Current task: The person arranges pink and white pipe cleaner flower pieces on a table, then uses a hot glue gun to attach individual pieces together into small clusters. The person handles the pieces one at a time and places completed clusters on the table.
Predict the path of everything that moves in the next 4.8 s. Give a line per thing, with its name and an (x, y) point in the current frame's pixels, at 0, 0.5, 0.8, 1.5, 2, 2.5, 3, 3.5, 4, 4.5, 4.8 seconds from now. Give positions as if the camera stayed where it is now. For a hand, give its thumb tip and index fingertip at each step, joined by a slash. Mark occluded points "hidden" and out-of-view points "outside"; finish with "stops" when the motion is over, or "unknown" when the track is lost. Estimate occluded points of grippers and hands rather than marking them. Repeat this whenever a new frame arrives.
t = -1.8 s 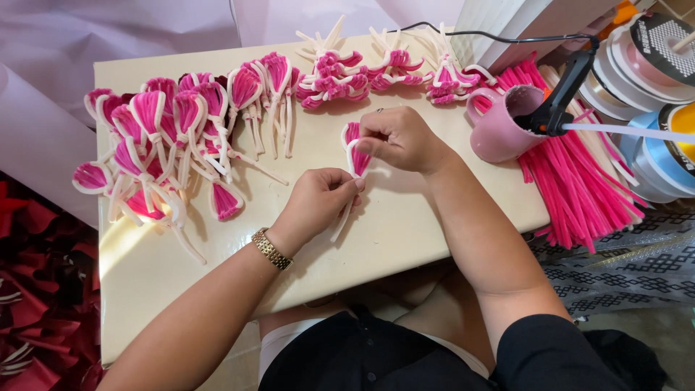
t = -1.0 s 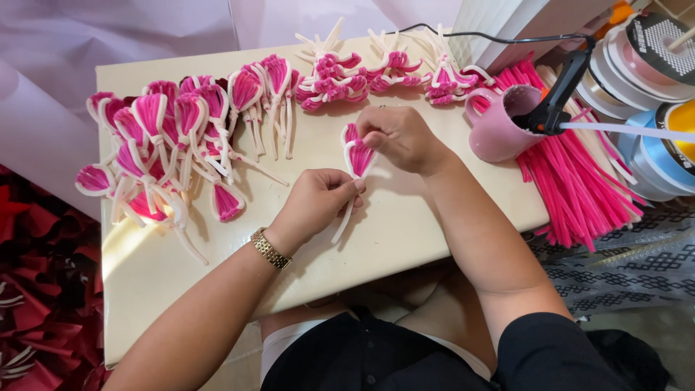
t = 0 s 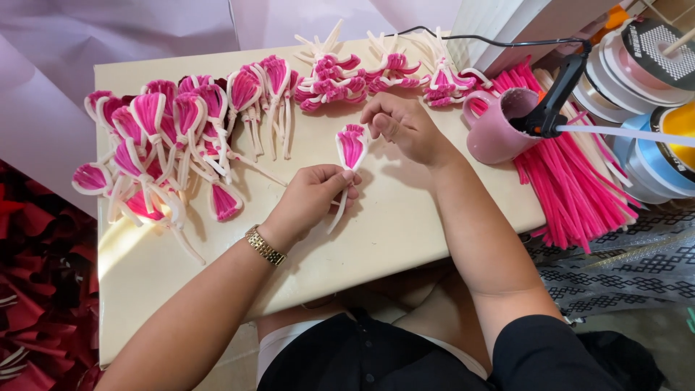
pink and white pipe cleaner petal: (351, 149) (387, 145) (386, 156) (397, 155) stops
pink and white pipe cleaner petal: hidden hidden hidden hidden (369, 128) (363, 152) (364, 157) (358, 152) stops
left hand: (351, 172)/(360, 187) (331, 160)/(331, 157) (270, 140)/(273, 129) (264, 118)/(263, 120) (344, 170)/(333, 173) (355, 169)/(355, 190) (359, 181)/(358, 197) (354, 171)/(356, 190) (358, 173)/(359, 192) (360, 177)/(360, 195) (359, 172)/(363, 188)
right hand: (374, 116)/(363, 122) (369, 125)/(366, 116) (374, 141)/(372, 130) (378, 117)/(376, 111) (369, 109)/(361, 109) (351, 134)/(358, 146) (348, 149)/(379, 149) (373, 127)/(377, 144) (344, 150)/(378, 155) (346, 146)/(371, 155) (359, 145)/(359, 127)

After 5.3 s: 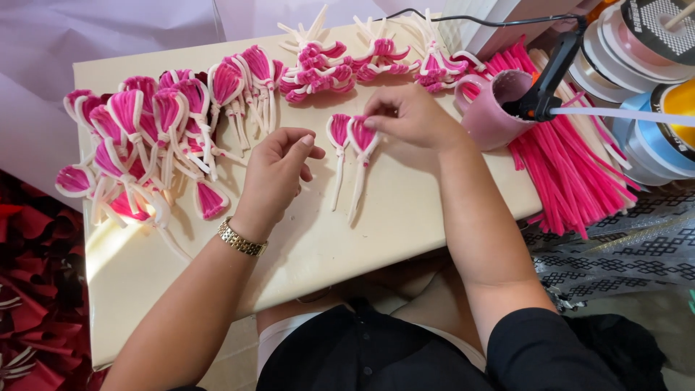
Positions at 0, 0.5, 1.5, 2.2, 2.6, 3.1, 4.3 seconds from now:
pink and white pipe cleaner petal: (257, 65) (257, 65) (254, 32) (349, 118) (357, 140) (363, 155) (362, 160)
left hand: (307, 139)/(313, 138) (308, 143)/(312, 137) (273, 131)/(260, 93) (346, 160)/(331, 152) (352, 168)/(356, 184) (365, 172)/(367, 191) (370, 182)/(367, 202)
right hand: (364, 125)/(361, 119) (369, 100)/(368, 93) (433, 107)/(449, 81) (334, 137)/(336, 131) (338, 124)/(338, 122) (341, 147)/(348, 150) (350, 158)/(378, 153)

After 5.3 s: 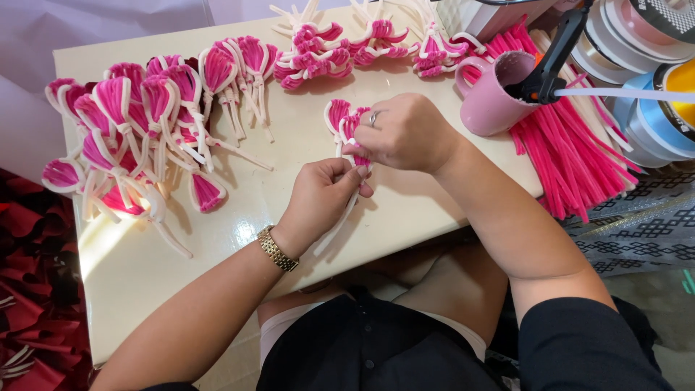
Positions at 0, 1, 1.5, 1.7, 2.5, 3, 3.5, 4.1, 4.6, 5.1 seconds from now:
pink and white pipe cleaner petal: (357, 150) (362, 147) (363, 146) (357, 150) (388, 127) (384, 137) stops
pink and white pipe cleaner petal: (251, 56) (251, 56) (251, 56) (251, 56) (251, 56) (251, 56) (251, 56) (259, 52) (337, 125) (376, 158)
left hand: (363, 168)/(364, 185) (364, 168)/(366, 186) (361, 165)/(365, 183) (361, 167)/(364, 185) (334, 146)/(338, 144) (336, 162)/(341, 160) (332, 168)/(339, 168) (321, 156)/(327, 156) (342, 147)/(345, 155) (375, 180)/(369, 199)
right hand: (349, 148)/(377, 140) (346, 152)/(369, 143) (341, 151)/(370, 148) (339, 148)/(369, 148) (386, 120)/(394, 121) (339, 57)/(347, 60) (260, 34)/(257, 39) (266, 26)/(268, 36) (345, 112)/(350, 107) (359, 146)/(377, 161)

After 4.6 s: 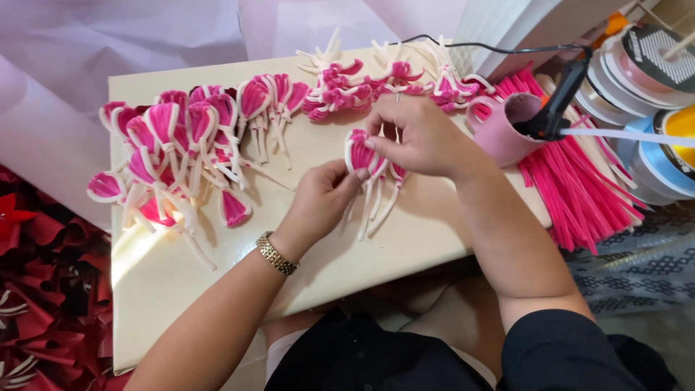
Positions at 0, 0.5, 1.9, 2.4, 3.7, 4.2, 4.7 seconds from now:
pink and white pipe cleaner petal: (361, 153) (394, 184) (389, 184) (388, 184) (420, 160) (418, 174) (418, 174)
left hand: (363, 173)/(364, 181) (391, 204)/(385, 222) (384, 205)/(382, 223) (382, 201)/(379, 221) (348, 161)/(351, 162) (345, 159)/(347, 160) (353, 189)/(357, 194)
right hand: (368, 142)/(373, 137) (379, 173)/(394, 188) (371, 185)/(389, 181) (378, 179)/(394, 182) (430, 160)/(430, 157) (422, 128)/(429, 127) (271, 91)/(258, 80)

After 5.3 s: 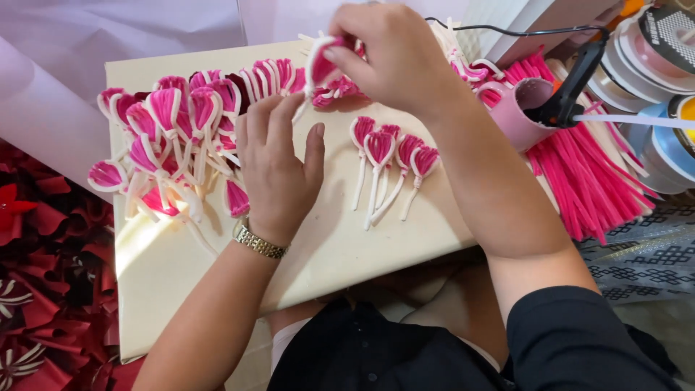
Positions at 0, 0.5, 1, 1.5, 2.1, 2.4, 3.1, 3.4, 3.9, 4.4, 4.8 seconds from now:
pink and white pipe cleaner petal: (379, 150) (379, 150) (379, 150) (379, 150) (379, 150) (379, 150) (379, 150) (379, 150) (379, 148) (359, 140) (366, 151)
pink and white pipe cleaner petal: (325, 63) (380, 145) (385, 152) (377, 156) (378, 154) (380, 153) (341, 138) (344, 145) (334, 135) stops
left hand: (315, 123)/(302, 97) (367, 161)/(373, 182) (377, 173)/(384, 192) (374, 171)/(384, 194) (372, 168)/(385, 194) (378, 170)/(389, 193) (344, 161)/(342, 164) (342, 164)/(329, 139) (353, 164)/(349, 153) (368, 156)/(360, 155) (381, 156)/(376, 157)
right hand: (332, 46)/(340, 54) (382, 119)/(360, 119) (367, 135)/(387, 154) (362, 150)/(386, 152) (355, 157)/(385, 160) (360, 138)/(385, 163) (446, 152)/(447, 164) (448, 164)/(449, 148) (389, 145)/(390, 128) (390, 114)/(385, 125) (392, 151)/(389, 147)

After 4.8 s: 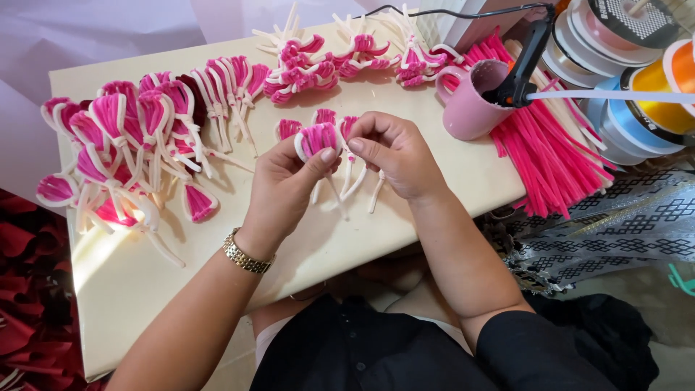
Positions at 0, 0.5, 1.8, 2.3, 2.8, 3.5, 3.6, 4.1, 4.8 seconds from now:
pink and white pipe cleaner petal: (318, 143) (322, 140) (308, 138) (296, 132) (298, 134) (287, 129) (284, 127) (299, 135) (280, 126)
black hot glue gun: (522, 73) (522, 73) (522, 73) (522, 73) (522, 73) (568, 36) (567, 27) (394, 103) (394, 118)
left hand: (336, 148)/(332, 149) (336, 154)/(331, 149) (333, 153)/(326, 159) (313, 150)/(310, 144) (307, 153)/(311, 144) (297, 148)/(300, 134) (294, 145)/(298, 131) (303, 152)/(302, 141) (290, 143)/(286, 133)
right hand: (349, 142)/(347, 139) (329, 157)/(333, 154) (333, 170)/(337, 166) (492, 162)/(495, 156) (567, 70)/(539, 61) (603, 30)/(584, 5) (585, 22)/outside (382, 128)/(384, 110) (381, 139)/(387, 126)

